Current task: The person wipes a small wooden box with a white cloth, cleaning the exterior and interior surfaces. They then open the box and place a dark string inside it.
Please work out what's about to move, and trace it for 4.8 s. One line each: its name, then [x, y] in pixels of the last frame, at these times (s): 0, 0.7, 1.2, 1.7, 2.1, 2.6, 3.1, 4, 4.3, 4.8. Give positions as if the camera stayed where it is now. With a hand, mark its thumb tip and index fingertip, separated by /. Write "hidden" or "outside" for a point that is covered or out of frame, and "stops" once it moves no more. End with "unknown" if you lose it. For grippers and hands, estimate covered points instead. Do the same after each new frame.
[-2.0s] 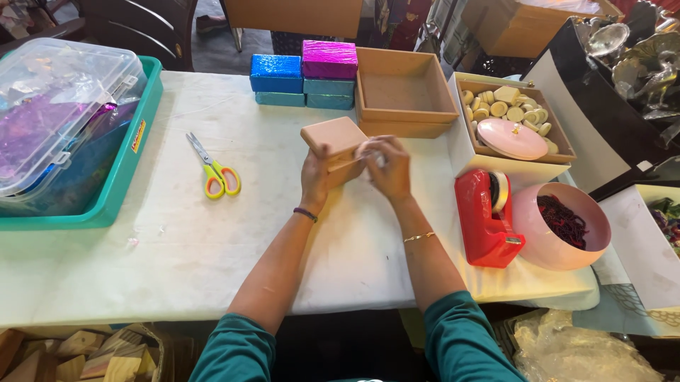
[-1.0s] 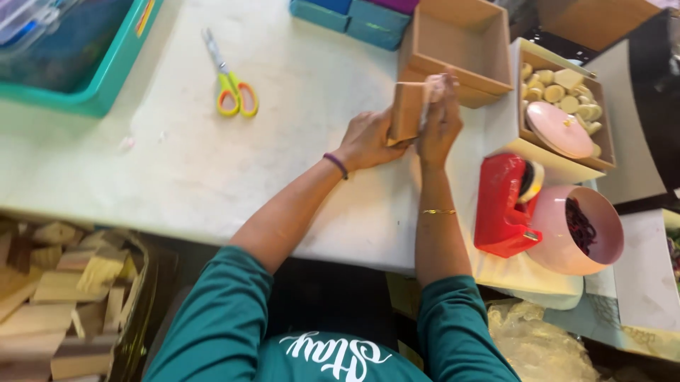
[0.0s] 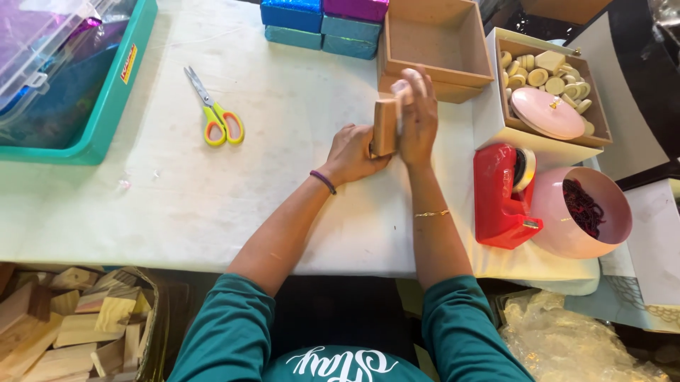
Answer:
small hinged wooden box: [385, 126] [378, 126] [364, 145] [362, 126] [357, 129] [361, 128] [367, 136] [369, 138] [362, 134] [361, 130]
white cloth: [402, 95] [401, 89] [362, 118] [376, 118] [376, 135] [374, 139] [391, 130] [393, 141] [369, 128] [383, 136]
left hand: [389, 158]/[383, 142] [387, 156]/[375, 144] [379, 154]/[378, 121] [373, 158]/[369, 154] [371, 159]/[375, 149] [374, 155]/[371, 155] [375, 159]/[380, 152] [375, 162]/[378, 154] [372, 159]/[379, 152] [374, 161]/[381, 147]
right hand: [403, 97]/[402, 74] [406, 96]/[410, 70] [363, 119]/[358, 102] [397, 116]/[385, 109] [388, 124]/[378, 131] [386, 125]/[376, 137] [408, 109]/[393, 119] [401, 118]/[396, 127] [391, 114]/[381, 118] [385, 123]/[380, 120]

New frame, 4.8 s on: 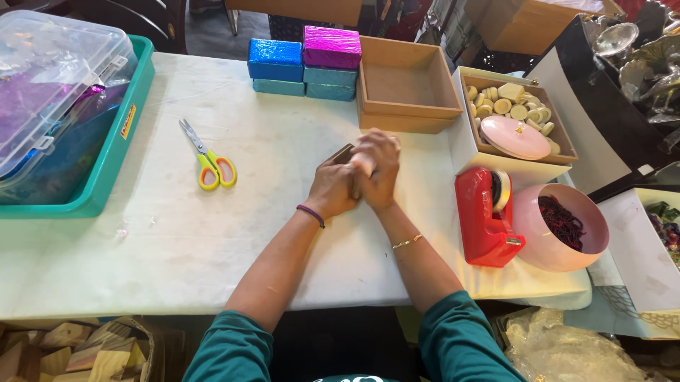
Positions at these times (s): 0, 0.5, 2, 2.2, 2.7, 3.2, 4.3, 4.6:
small hinged wooden box: [343, 159] [353, 163] [367, 168] [374, 168] [375, 148] [357, 139] stops
white cloth: [362, 163] [380, 147] [395, 146] [409, 142] [358, 175] [363, 158] [371, 153] [351, 165]
left hand: [359, 188]/[364, 174] [361, 190]/[364, 175] [362, 192]/[366, 183] [382, 209]/[383, 172] [372, 197]/[368, 188] [364, 183]/[360, 179] [361, 184]/[356, 182] [362, 180]/[366, 168]
right hand: [362, 151]/[359, 149] [382, 135]/[378, 129] [407, 131]/[394, 134] [421, 133]/[405, 139] [367, 154]/[371, 164] [366, 145]/[360, 141] [377, 138]/[370, 141] [349, 153]/[348, 153]

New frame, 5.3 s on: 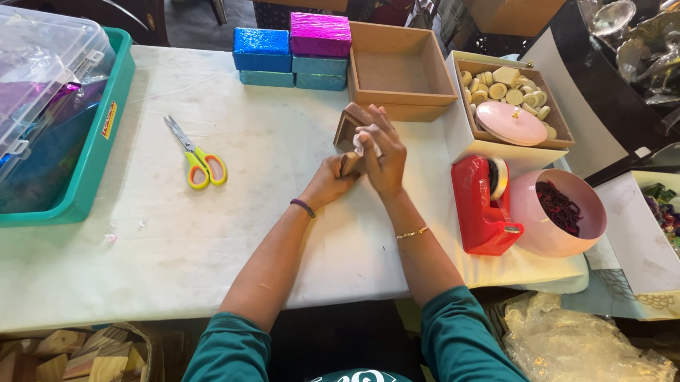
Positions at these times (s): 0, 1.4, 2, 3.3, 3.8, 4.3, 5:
small hinged wooden box: [351, 136] [353, 137] [359, 139] [335, 155] [334, 152] [341, 155] [343, 155]
white cloth: [361, 143] [374, 135] [388, 128] [345, 153] [341, 165] [353, 150] [355, 143]
left hand: [354, 177]/[352, 175] [355, 175]/[361, 166] [359, 175]/[364, 165] [352, 179]/[356, 166] [361, 178]/[361, 153] [362, 178]/[362, 167] [358, 178]/[361, 167]
right hand: [365, 130]/[360, 128] [388, 129]/[378, 122] [396, 129]/[393, 112] [344, 147]/[336, 133] [334, 158]/[328, 149] [363, 138]/[356, 124] [359, 137]/[354, 124]

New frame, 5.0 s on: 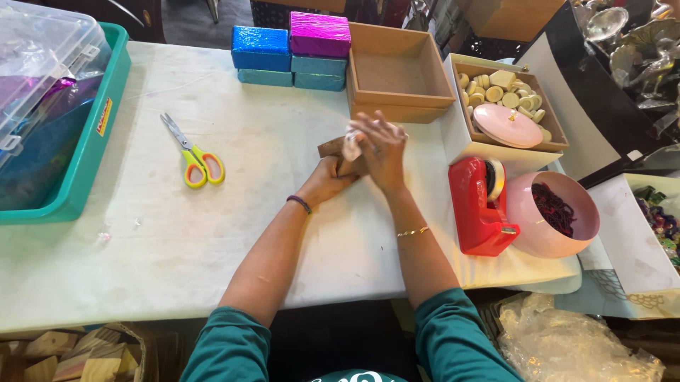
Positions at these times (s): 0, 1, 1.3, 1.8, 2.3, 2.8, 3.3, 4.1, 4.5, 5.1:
small hinged wooden box: [340, 155] [339, 136] [329, 131] [332, 124] [326, 143] [322, 153] [318, 150] [329, 152] [325, 150] [331, 134]
white cloth: [353, 143] [370, 121] [361, 134] [370, 135] [388, 129] [377, 144] [517, 158] [637, 192] [629, 144] [435, 151]
dark string: hidden hidden hidden hidden hidden hidden hidden [663, 163] [677, 107] [366, 190]
left hand: [356, 178]/[358, 167] [317, 137]/[329, 129] [303, 131]/[321, 127] [328, 137]/[301, 142] [293, 136]/[310, 115] [299, 137]/[299, 129] [315, 142]/[288, 107] [298, 185]/[292, 154] [300, 177]/[300, 167] [307, 162]/[304, 152]
right hand: [356, 137]/[351, 124] [382, 127]/[369, 115] [341, 151]/[362, 116] [359, 141]/[370, 121] [380, 127]/[385, 114] [366, 153]/[399, 119] [512, 139]/[515, 151] [648, 172]/[662, 170] [652, 110]/[657, 110] [431, 131]/[432, 123]

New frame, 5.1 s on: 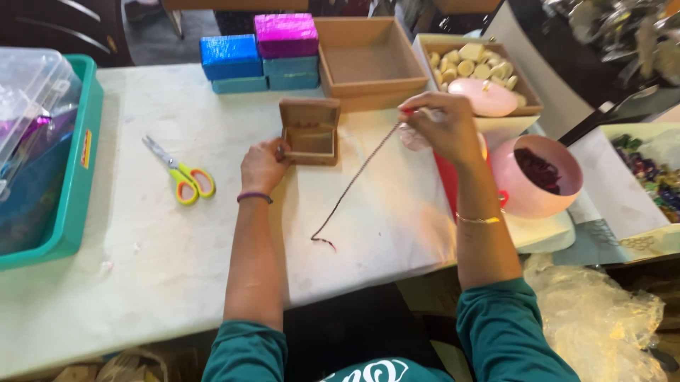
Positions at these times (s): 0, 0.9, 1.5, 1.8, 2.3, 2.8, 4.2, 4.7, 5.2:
white cloth: [412, 135] [403, 140] [401, 140] [392, 143] [342, 178] [347, 180] [352, 169] [346, 173] [343, 176]
dark string: [352, 183] [362, 165] [362, 166] [361, 163] [326, 173] [328, 179] [336, 190] [327, 191] [325, 190]
left hand: [291, 163]/[286, 153] [322, 240]/[331, 224] [327, 237]/[327, 230] [343, 207]/[341, 206] [323, 147]/[326, 144] [330, 145]/[334, 146] [339, 152]/[337, 157] stops
right hand: [405, 116]/[405, 108] [404, 122]/[405, 121] [400, 118]/[399, 118] [395, 115]/[386, 120] [338, 158]/[329, 154] [339, 157]/[332, 159] [351, 169]/[343, 163] [346, 159]/[340, 154] [344, 160]/[336, 156]

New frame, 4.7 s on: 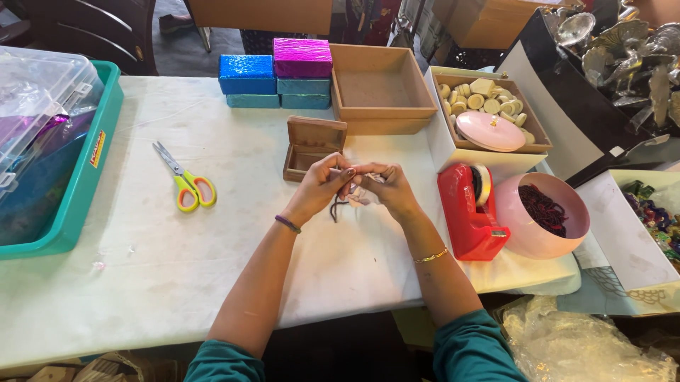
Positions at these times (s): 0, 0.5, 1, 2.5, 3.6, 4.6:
white cloth: [355, 192] [351, 195] [353, 188] [378, 163] [357, 186] [353, 193]
dark string: [335, 208] [333, 207] [329, 205] [356, 174] [337, 197] [342, 199]
left hand: [352, 170]/[348, 176] [348, 171]/[349, 175] [347, 176]/[350, 169] [354, 169]/[359, 165] [345, 164]/[349, 167] [345, 174]/[341, 177]
right hand: [356, 179]/[350, 173] [353, 179]/[347, 175] [353, 175]/[351, 171] [362, 168]/[363, 165] [348, 179]/[351, 175] [351, 179]/[351, 174]

